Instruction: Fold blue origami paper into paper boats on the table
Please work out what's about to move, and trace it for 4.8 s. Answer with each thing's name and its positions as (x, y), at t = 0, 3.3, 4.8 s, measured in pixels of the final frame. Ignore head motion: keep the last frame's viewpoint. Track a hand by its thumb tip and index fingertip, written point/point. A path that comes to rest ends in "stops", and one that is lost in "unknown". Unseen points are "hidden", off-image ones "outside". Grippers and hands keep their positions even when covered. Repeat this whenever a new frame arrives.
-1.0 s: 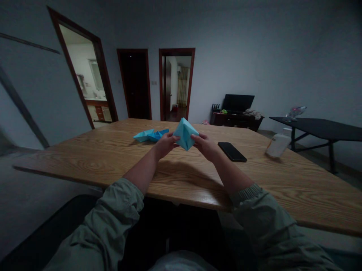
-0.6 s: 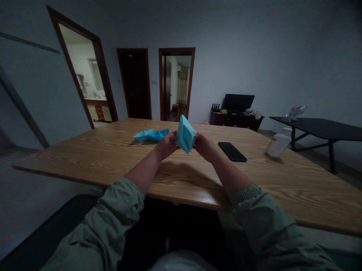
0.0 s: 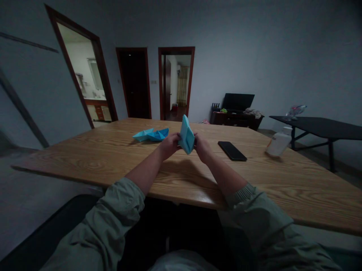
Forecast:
light blue paper boat: (187, 135) (186, 141) (193, 142)
left hand: (182, 138)/(184, 138) (174, 124)/(186, 133) (195, 145)/(193, 137)
right hand: (194, 136)/(191, 137) (203, 127)/(186, 132) (200, 126)/(193, 133)

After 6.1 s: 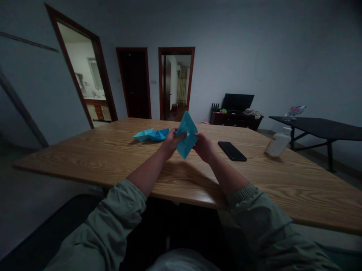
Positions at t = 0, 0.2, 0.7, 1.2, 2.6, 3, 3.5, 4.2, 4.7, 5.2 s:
light blue paper boat: (187, 135) (186, 136) (187, 138) (187, 138) (187, 136) (187, 136) (187, 135) (196, 129) (190, 128) (194, 130)
left hand: (186, 133)/(183, 131) (187, 133)/(183, 131) (185, 130)/(184, 133) (185, 131)/(184, 133) (184, 135)/(183, 129) (185, 138)/(182, 127) (187, 138)/(182, 126) (189, 138)/(182, 129) (181, 132)/(177, 127) (183, 133)/(179, 129)
right hand: (194, 134)/(190, 134) (190, 134)/(187, 134) (190, 132)/(185, 134) (190, 131)/(186, 134) (190, 137)/(186, 133) (190, 137)/(187, 133) (187, 138)/(187, 134) (193, 133)/(192, 132) (197, 131)/(194, 132) (196, 129)/(195, 132)

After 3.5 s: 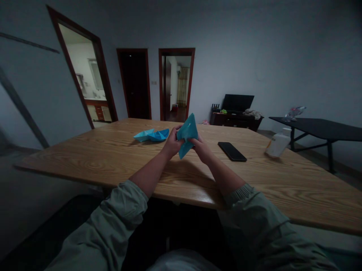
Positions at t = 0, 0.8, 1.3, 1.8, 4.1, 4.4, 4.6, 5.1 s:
light blue paper boat: (188, 135) (196, 130) (190, 129) (194, 131) (189, 138) (186, 137) stops
left hand: (188, 139)/(183, 127) (189, 139)/(183, 129) (182, 133)/(177, 128) (184, 134)/(180, 130) (187, 137)/(188, 137) unknown
right hand: (188, 139)/(188, 135) (194, 134)/(193, 133) (198, 132)/(195, 133) (197, 130)/(196, 133) (190, 138)/(188, 136) (189, 138)/(188, 135) (189, 138)/(188, 136) (189, 138)/(186, 138)

